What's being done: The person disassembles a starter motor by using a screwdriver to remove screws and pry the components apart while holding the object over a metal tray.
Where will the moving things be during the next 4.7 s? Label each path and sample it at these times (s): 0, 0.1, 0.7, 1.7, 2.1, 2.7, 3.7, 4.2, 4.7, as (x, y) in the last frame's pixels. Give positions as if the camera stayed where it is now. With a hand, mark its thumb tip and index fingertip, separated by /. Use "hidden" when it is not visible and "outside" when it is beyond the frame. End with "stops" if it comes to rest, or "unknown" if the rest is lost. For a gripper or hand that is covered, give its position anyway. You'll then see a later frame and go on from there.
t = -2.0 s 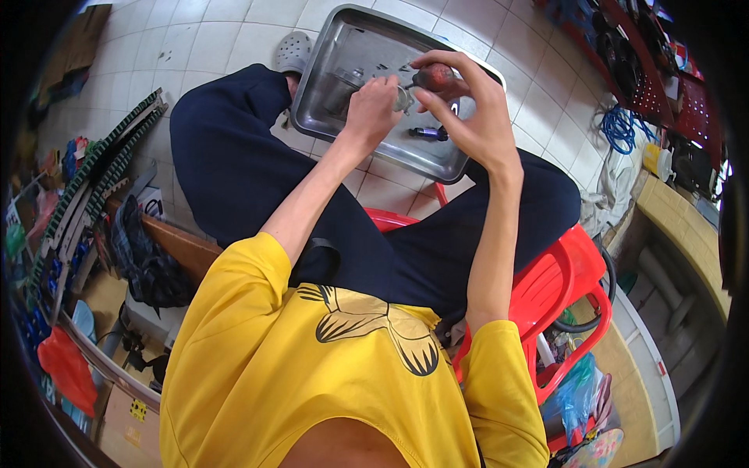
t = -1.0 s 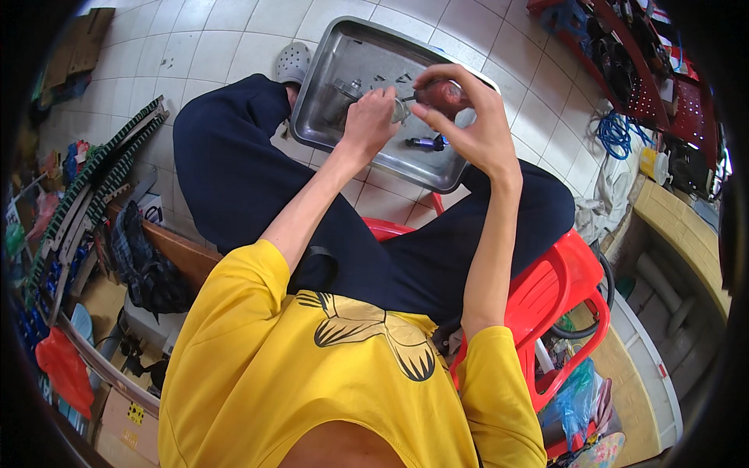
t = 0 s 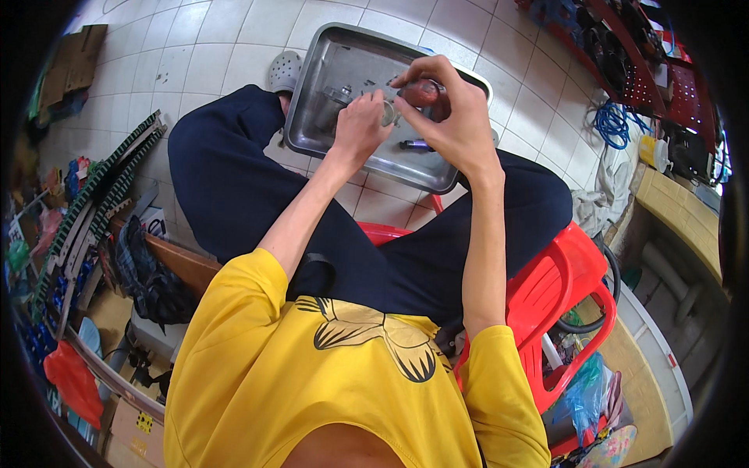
screwdriver with red and black handle: (419, 92) (424, 98) (422, 102) (424, 93) (420, 96) (422, 87) (418, 89) (423, 95) (413, 112)
left hand: (390, 120)/(382, 104) (390, 121)/(383, 104) (390, 120)/(380, 105) (391, 123)/(381, 104) (392, 122)/(381, 104) (389, 126)/(380, 106) (391, 125)/(380, 105) (391, 125)/(382, 101) (376, 103)/(359, 99)
right hand: (394, 101)/(414, 75) (398, 100)/(412, 76) (396, 107)/(407, 76) (409, 97)/(419, 69) (407, 109)/(420, 82) (404, 96)/(431, 74) (404, 97)/(417, 67) (414, 96)/(426, 73) (394, 117)/(412, 110)

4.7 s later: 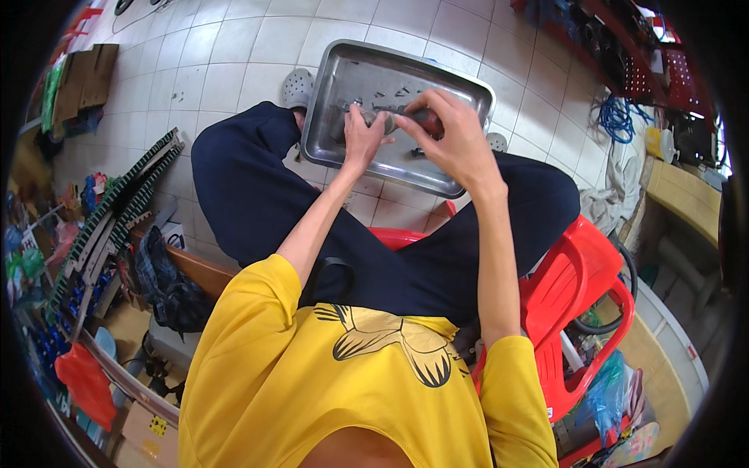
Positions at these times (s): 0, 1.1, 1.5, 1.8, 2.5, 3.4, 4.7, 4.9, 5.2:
metal cylindrical starter motor: (384, 122) (399, 98) (401, 110) (388, 123) (378, 108) (373, 107) (361, 112) (367, 113) (369, 115)
screwdriver with red and black handle: (418, 117) (459, 72) (458, 76) (430, 84) (434, 177) (424, 182) (390, 151) (402, 148) (404, 158)
left hand: (384, 113)/(369, 111) (414, 122)/(371, 71) (372, 74)/(406, 80) (376, 82)/(409, 95) (349, 92)/(378, 89) (345, 90)/(374, 89) (340, 107)/(368, 100) stops
right hand: (401, 122)/(417, 116) (419, 85)/(445, 65) (412, 94)/(445, 64) (399, 105)/(424, 72) (430, 184)/(449, 188) (417, 195)/(438, 183) (379, 151)/(395, 131) (398, 155)/(410, 134) (403, 166)/(418, 151)

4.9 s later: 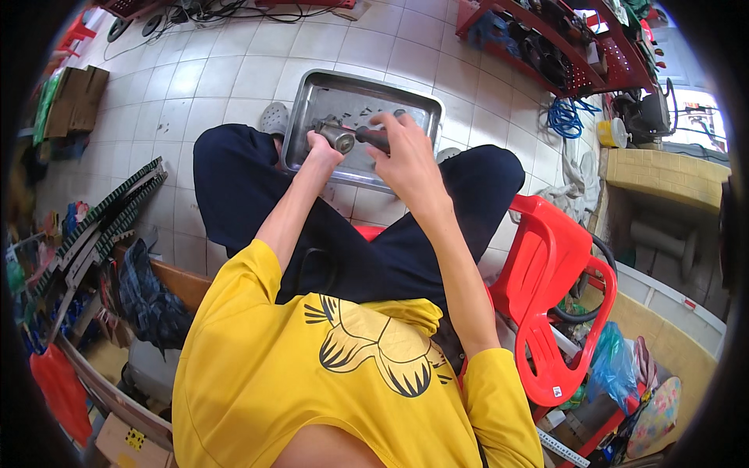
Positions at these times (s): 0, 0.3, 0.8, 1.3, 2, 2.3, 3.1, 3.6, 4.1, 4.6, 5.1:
metal cylindrical starter motor: (336, 136) (337, 136) (333, 137) (316, 68) (300, 90) (290, 92) (294, 100) (292, 100) stops
screwdriver with red and black handle: (367, 136) (370, 145) (375, 138) (399, 76) (376, 88) (365, 88) (367, 82) (366, 84) (366, 77) (365, 71) (360, 73)
left hand: (310, 130)/(335, 122) (315, 128)/(337, 121) (307, 127)/(327, 121) (285, 70)/(306, 54) (265, 78)/(289, 76) (263, 78)/(282, 78) (269, 89)/(289, 85) (268, 88)/(288, 84) (268, 89)/(285, 84) (266, 92)/(284, 83) (262, 91)/(281, 83)
right hand: (364, 141)/(373, 124) (369, 151)/(381, 140) (378, 146)/(390, 134) (406, 79)/(409, 77) (375, 98)/(389, 94) (364, 95)/(376, 88) (372, 85)/(381, 81) (375, 90)/(377, 78) (376, 84)/(379, 70) (378, 74)/(383, 72) (375, 78)/(384, 68)

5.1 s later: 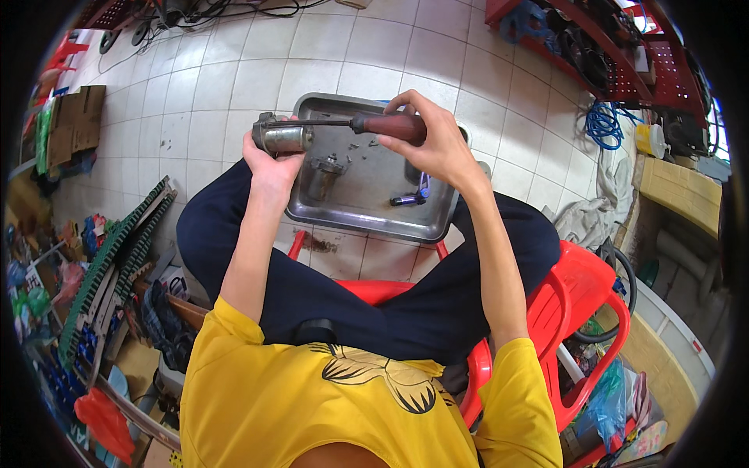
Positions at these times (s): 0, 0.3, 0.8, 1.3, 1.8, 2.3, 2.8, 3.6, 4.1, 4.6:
metal cylindrical starter motor: (281, 137) (286, 135) (281, 136) (278, 135) (279, 134) (287, 134) (290, 135) (297, 136) stops
screwdriver with red and black handle: (360, 123) (364, 126) (358, 127) (356, 131) (352, 140) (366, 132) (368, 134) (372, 138) (375, 134) (375, 132)
left hand: (251, 129)/(273, 117) (254, 129)/(275, 117) (251, 130)/(271, 115) (250, 131)/(271, 116) (249, 129)/(269, 116) (256, 123)/(277, 115) (257, 125)/(280, 116) (265, 122)/(286, 115) stops
right hand: (380, 133)/(394, 111) (376, 133)/(396, 120) (368, 136)/(385, 121) (365, 139)/(386, 117) (359, 155)/(381, 137) (368, 138)/(384, 120) (369, 145)/(380, 124) (374, 151)/(378, 116) (383, 143)/(387, 116) (381, 139)/(390, 124)

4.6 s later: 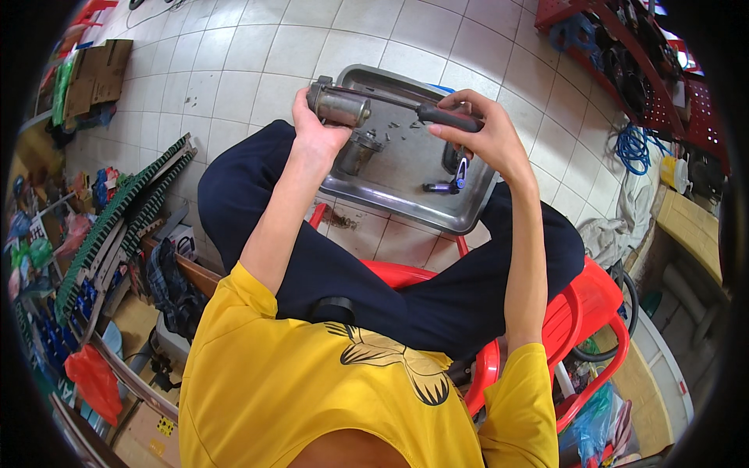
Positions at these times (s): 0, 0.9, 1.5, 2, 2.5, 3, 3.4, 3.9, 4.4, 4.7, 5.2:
metal cylindrical starter motor: (338, 105) (339, 106) (340, 106) (341, 107) (340, 107) (342, 107) (340, 105) (350, 110) (357, 101) (361, 98) (378, 100)
screwdriver with red and black handle: (426, 113) (425, 111) (425, 114) (425, 115) (425, 116) (427, 118) (443, 119) (449, 100) (444, 99) (443, 99) (437, 110)
left hand: (306, 88)/(331, 84) (306, 88)/(327, 82) (307, 88)/(328, 82) (309, 88)/(328, 83) (308, 89)/(328, 84) (313, 88)/(333, 85) (306, 89)/(328, 85) (319, 87)/(341, 87) (334, 69)/(356, 76) (337, 63)/(355, 70) (354, 67)/(368, 70)
right hand: (433, 121)/(441, 108) (433, 117)/(441, 100) (429, 118)/(442, 120) (429, 118)/(444, 118) (427, 131)/(438, 110) (429, 133)/(440, 120) (440, 131)/(453, 116) (431, 114)/(452, 114) (420, 111)/(442, 114) (420, 113)/(441, 114) (427, 132)/(438, 118)

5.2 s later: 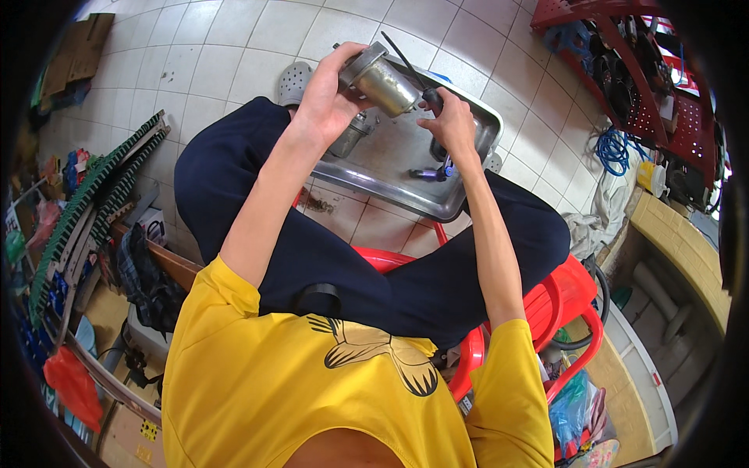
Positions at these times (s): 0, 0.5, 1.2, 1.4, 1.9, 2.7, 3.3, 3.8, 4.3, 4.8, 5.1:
metal cylindrical starter motor: (380, 81) (379, 82) (385, 79) (381, 78) (380, 86) (372, 87) (368, 96) (373, 86) (364, 79) stops
screwdriver with red and black handle: (431, 97) (425, 87) (416, 72) (476, 74) (429, 82) (396, 91) (403, 84) (461, 76) (483, 111) (474, 107) (475, 109)
small metal screw: hidden hidden hidden (433, 70) (369, 93) hidden hidden hidden hidden hidden hidden
left hand: (361, 43)/(372, 49) (355, 42)/(370, 49) (362, 40)/(381, 45) (354, 45)/(378, 49) (359, 58)/(382, 66) (364, 61)/(382, 69) (360, 66)/(384, 69) (341, 65)/(368, 68) stops
right hand: (419, 118)/(431, 104) (383, 128)/(399, 110) (401, 105)/(415, 93) (434, 77)/(452, 80) (388, 97)/(412, 88) (380, 98)/(397, 86) (375, 98)/(395, 78) (452, 88)/(461, 82) (476, 117)/(485, 115) (466, 117)/(477, 110) (466, 118)/(477, 112)

